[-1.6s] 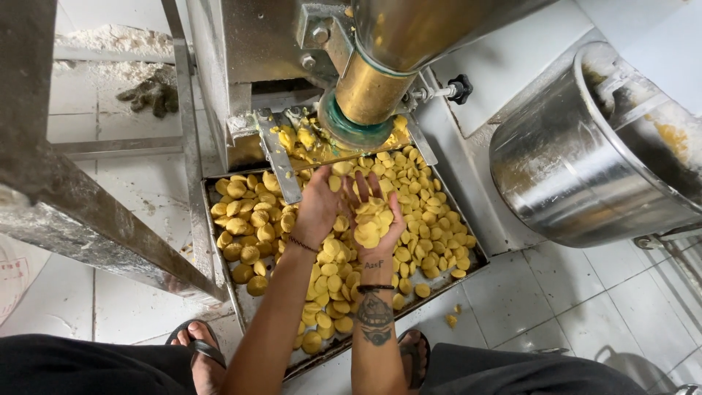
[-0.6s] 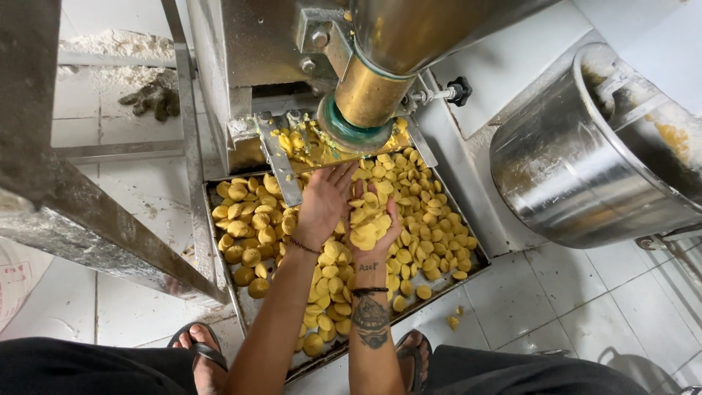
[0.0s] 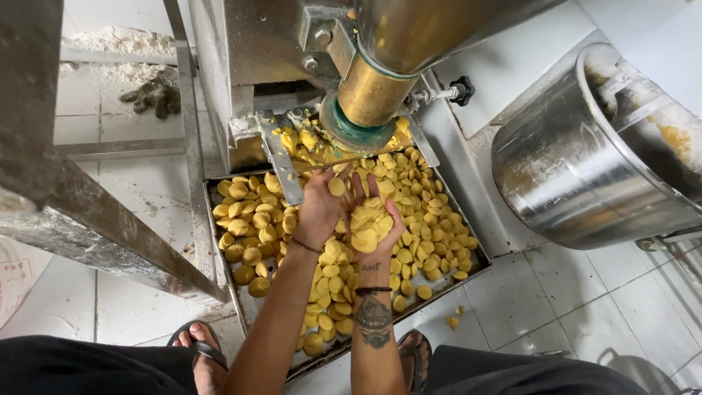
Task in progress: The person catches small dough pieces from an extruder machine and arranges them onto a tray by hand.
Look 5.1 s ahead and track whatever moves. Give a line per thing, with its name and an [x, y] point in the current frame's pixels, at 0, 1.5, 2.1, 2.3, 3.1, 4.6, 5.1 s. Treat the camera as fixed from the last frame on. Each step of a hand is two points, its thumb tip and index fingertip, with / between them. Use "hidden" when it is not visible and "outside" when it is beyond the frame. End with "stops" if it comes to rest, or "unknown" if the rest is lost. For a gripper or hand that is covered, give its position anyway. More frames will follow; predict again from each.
handful of yellow dough pieces: hidden hidden [321, 159] [324, 172] [347, 202] hidden hidden
left hand: [329, 177]/[335, 174] [333, 181]/[336, 181] [298, 146]/[313, 139] [309, 151]/[325, 153] [322, 160]/[343, 163] [303, 156]/[324, 148] [297, 154]/[323, 152]
right hand: [387, 199]/[370, 175] [386, 201]/[370, 199] [292, 241]/[286, 240] [254, 296]/[256, 279] [361, 192]/[339, 195] [323, 212]/[314, 211] [280, 239]/[287, 218]

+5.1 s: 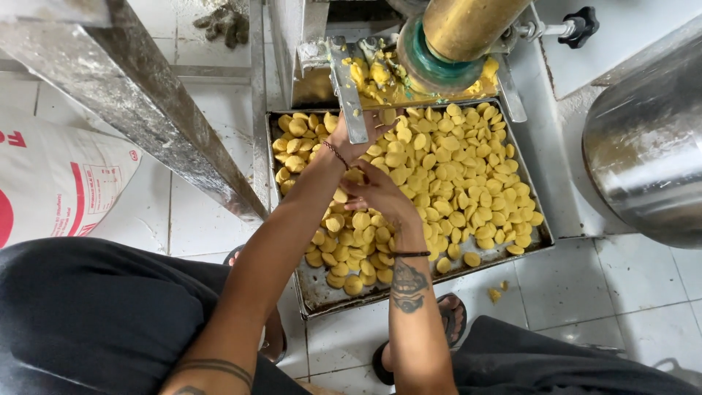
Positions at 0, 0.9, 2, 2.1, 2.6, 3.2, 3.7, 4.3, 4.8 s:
handful of yellow dough pieces: hidden hidden [390, 122] [399, 119] [416, 143] [356, 202] hidden hidden hidden
handful of yellow dough pieces: hidden hidden hidden hidden hidden [399, 113] [390, 111] [413, 138] [338, 252]
left hand: [364, 94]/[391, 95] [366, 89]/[393, 90] [372, 92]/[406, 104] [381, 95]/[406, 101] [393, 91]/[413, 93] [372, 90]/[398, 94] [381, 88]/[403, 88] [398, 93]/[430, 102] [379, 88]/[397, 87]
right hand: [340, 178]/[348, 159] [326, 219]/[327, 205] [326, 215]/[313, 211] [352, 189]/[340, 186] [438, 132]/[414, 137] [340, 213]/[340, 201] [315, 243]/[314, 244] [444, 137]/[410, 141] [329, 205]/[326, 220]

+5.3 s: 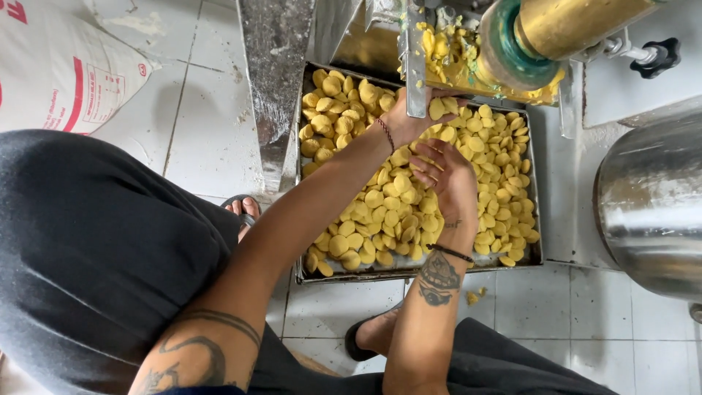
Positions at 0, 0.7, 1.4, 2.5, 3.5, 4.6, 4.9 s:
handful of yellow dough pieces: hidden hidden hidden [439, 104] [439, 108] [439, 173] [383, 224]
left hand: [428, 78]/[451, 84] [425, 78]/[443, 81] [422, 76]/[440, 78] [438, 80]/[449, 85] [435, 77]/[459, 94] [440, 80]/[465, 95] [435, 85]/[445, 79]
right hand: [450, 142]/[429, 139] [398, 205]/[383, 201] [413, 171]/[402, 168] [352, 201]/[344, 206] [336, 245]/[338, 230] [463, 153]/[435, 150] [379, 219]/[365, 222]

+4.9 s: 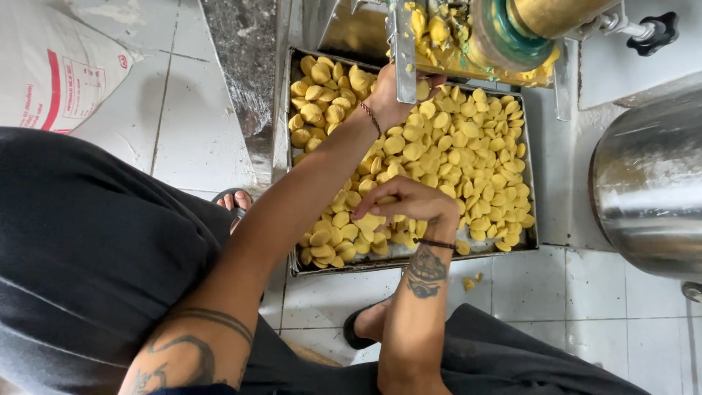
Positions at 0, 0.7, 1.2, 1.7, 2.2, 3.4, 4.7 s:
handful of yellow dough pieces: [422, 89] [429, 91] [432, 94] [444, 111] hidden hidden hidden
handful of yellow dough pieces: hidden hidden hidden hidden [416, 87] [455, 154] hidden
left hand: [424, 71]/[434, 64] [417, 57]/[452, 72] [428, 59]/[444, 68] [440, 76]/[463, 93] [405, 69]/[410, 71] [458, 97]/[482, 116] [470, 110]/[496, 118]
right hand: [368, 212]/[355, 215] [360, 214]/[347, 223] [379, 191]/[376, 216] [465, 138]/[432, 138] [421, 219]/[405, 213] [495, 137]/[458, 129] [518, 154]/[474, 152]

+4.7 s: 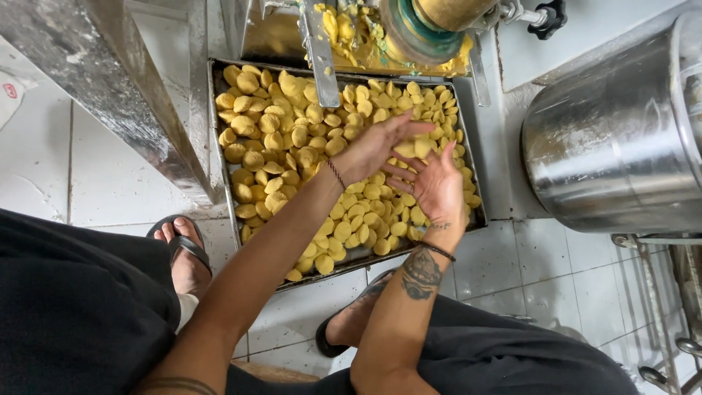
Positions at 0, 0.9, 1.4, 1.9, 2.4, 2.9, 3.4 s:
handful of yellow dough pieces: hidden [365, 98] [369, 97] [405, 177] [385, 222] hidden hidden
handful of yellow dough pieces: hidden hidden hidden hidden [375, 88] [367, 90] [405, 135]
left hand: [405, 105]/[430, 109] [358, 74]/[363, 77] [367, 81]/[371, 72] [363, 74]/[390, 76] [357, 67]/[366, 71] [357, 68]/[369, 71] [395, 81]/[410, 90]
right hand: [455, 141]/[417, 143] [436, 210]/[422, 193] [418, 167]/[417, 156] [407, 162]/[401, 155] [385, 206]/[372, 215] [385, 203]/[368, 215] [438, 138]/[404, 133]

